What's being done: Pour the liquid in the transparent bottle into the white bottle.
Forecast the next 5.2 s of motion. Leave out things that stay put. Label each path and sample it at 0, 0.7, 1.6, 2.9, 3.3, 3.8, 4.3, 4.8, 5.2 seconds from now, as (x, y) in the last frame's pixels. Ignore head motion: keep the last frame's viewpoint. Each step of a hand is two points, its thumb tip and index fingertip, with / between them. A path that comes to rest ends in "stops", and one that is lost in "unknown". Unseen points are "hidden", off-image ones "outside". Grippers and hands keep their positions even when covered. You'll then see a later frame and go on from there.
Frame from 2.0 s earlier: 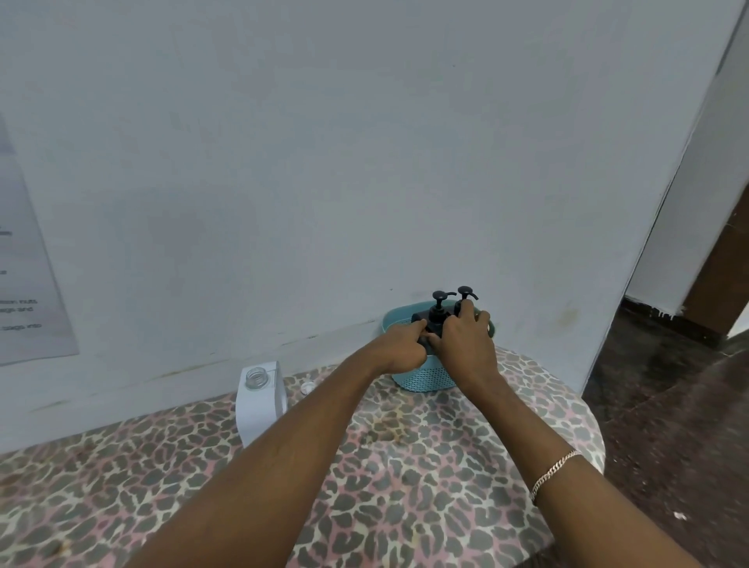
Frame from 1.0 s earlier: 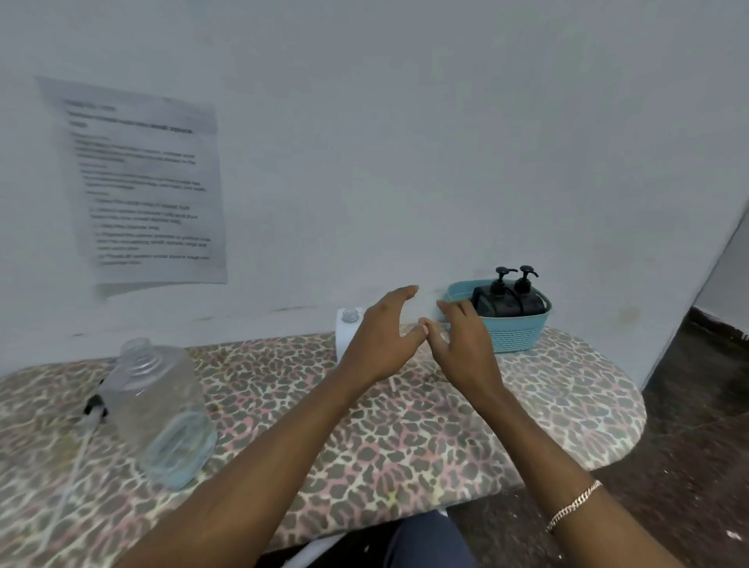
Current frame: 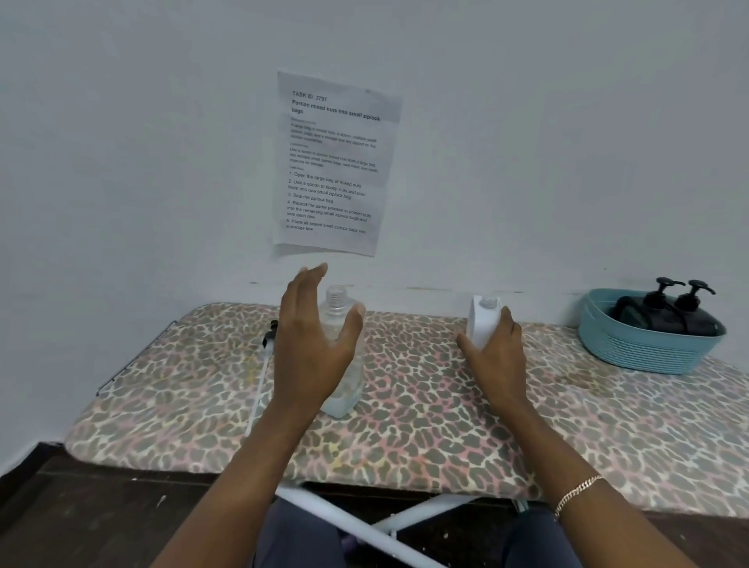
large transparent bottle: (343, 351) (339, 348) (392, 353) (390, 350) (391, 346) (392, 339) (394, 333) stops
white square bottle: (483, 321) (480, 337) (479, 390) stops
left hand: (356, 306)/(325, 269) (360, 348)/(321, 319) (405, 371)/(395, 324) (392, 378)/(415, 330) (386, 366)/(418, 327) (384, 362)/(423, 323) (382, 358)/(424, 322) (385, 352)/(426, 318) (386, 351)/(426, 316)
right hand: (458, 332)/(504, 308) (471, 343)/(495, 329) (477, 408)/(498, 373) (476, 410)/(497, 375) (476, 411)/(495, 375) (479, 417)/(497, 372) stops

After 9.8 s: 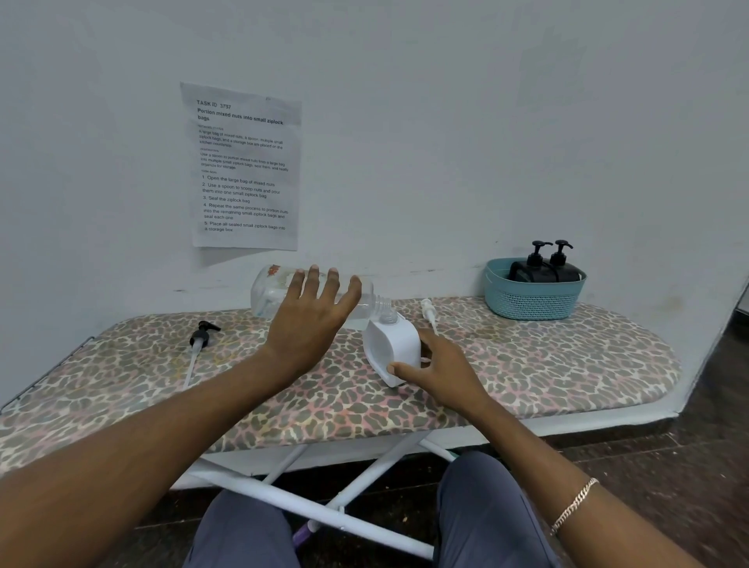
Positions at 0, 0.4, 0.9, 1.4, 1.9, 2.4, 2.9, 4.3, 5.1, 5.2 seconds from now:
left hand: (309, 309)/(342, 279) (311, 304)/(343, 277) (311, 304)/(343, 276) (310, 305)/(343, 277) (303, 305)/(340, 274) (300, 308)/(340, 275) (303, 306)/(341, 276) (312, 299)/(343, 274) stops

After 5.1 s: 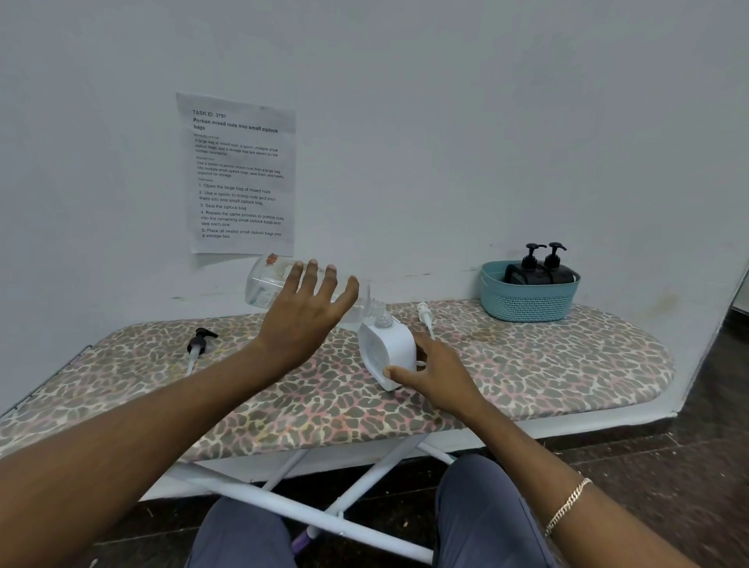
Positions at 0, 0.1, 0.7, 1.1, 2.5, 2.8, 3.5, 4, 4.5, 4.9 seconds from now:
large transparent bottle: (310, 292) (311, 290) (312, 286) (314, 281) (337, 257) (343, 254) (358, 248) (320, 282) (294, 316) (289, 327)
left hand: (307, 300)/(341, 275) (308, 299)/(342, 274) (314, 292)/(346, 271) (323, 287)/(352, 267) (340, 275)/(374, 259) (349, 269)/(379, 257) (370, 275)/(392, 263) (309, 290)/(348, 271) (314, 314)/(291, 287) (308, 323)/(280, 307)

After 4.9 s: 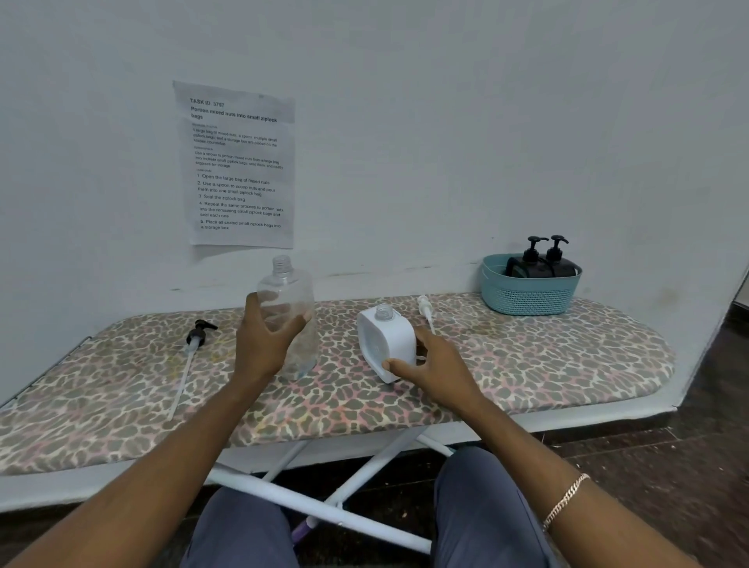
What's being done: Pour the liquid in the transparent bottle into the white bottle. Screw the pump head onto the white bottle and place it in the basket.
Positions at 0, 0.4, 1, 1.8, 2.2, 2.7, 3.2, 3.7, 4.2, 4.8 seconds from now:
white pump head: (425, 307) (425, 307) (425, 307) (425, 307) (426, 315) (408, 228) (381, 240) (379, 300) stops
left hand: (307, 315)/(279, 299) (313, 317)/(260, 290) (384, 320)/(340, 286) (388, 359)/(361, 314) (383, 354)/(359, 324) (383, 354)/(360, 327) stops
right hand: (387, 359)/(398, 320) (381, 360)/(398, 331) (374, 369)/(393, 350) (432, 293)/(428, 295) (407, 311)/(425, 299) (398, 234)/(417, 247) (374, 246)/(381, 244) (373, 315)/(377, 310) (378, 317)/(372, 296) (378, 317)/(370, 306)

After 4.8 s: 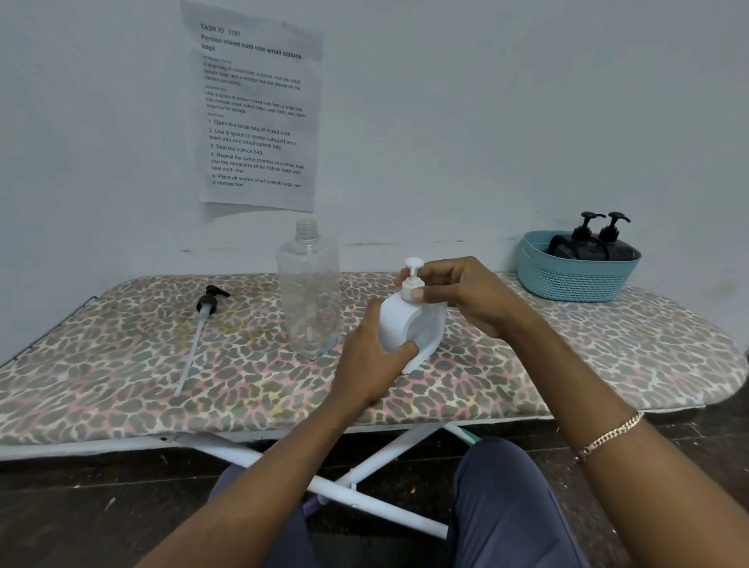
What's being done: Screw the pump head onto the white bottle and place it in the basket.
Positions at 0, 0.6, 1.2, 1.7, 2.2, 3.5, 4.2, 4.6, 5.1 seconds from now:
white square bottle: (412, 330) (412, 330) (412, 331) (411, 331) (391, 323) (424, 323) (527, 220) (565, 193) (558, 222)
white pump head: (413, 279) (414, 278) (415, 279) (416, 279) (413, 278) (429, 279) (544, 167) (579, 144) (567, 183)
left hand: (417, 341)/(397, 307) (416, 342)/(397, 308) (416, 340)/(399, 305) (417, 342)/(398, 308) (409, 334)/(395, 306) (409, 329)/(391, 299) (507, 220)/(485, 212) (543, 189)/(527, 184) (533, 224)/(529, 210)
right hand: (413, 297)/(404, 283) (413, 298)/(401, 284) (411, 294)/(401, 278) (403, 295)/(407, 282) (395, 284)/(404, 269) (447, 323)/(447, 305) (546, 211)/(551, 201) (574, 181)/(584, 182) (560, 216)/(579, 221)

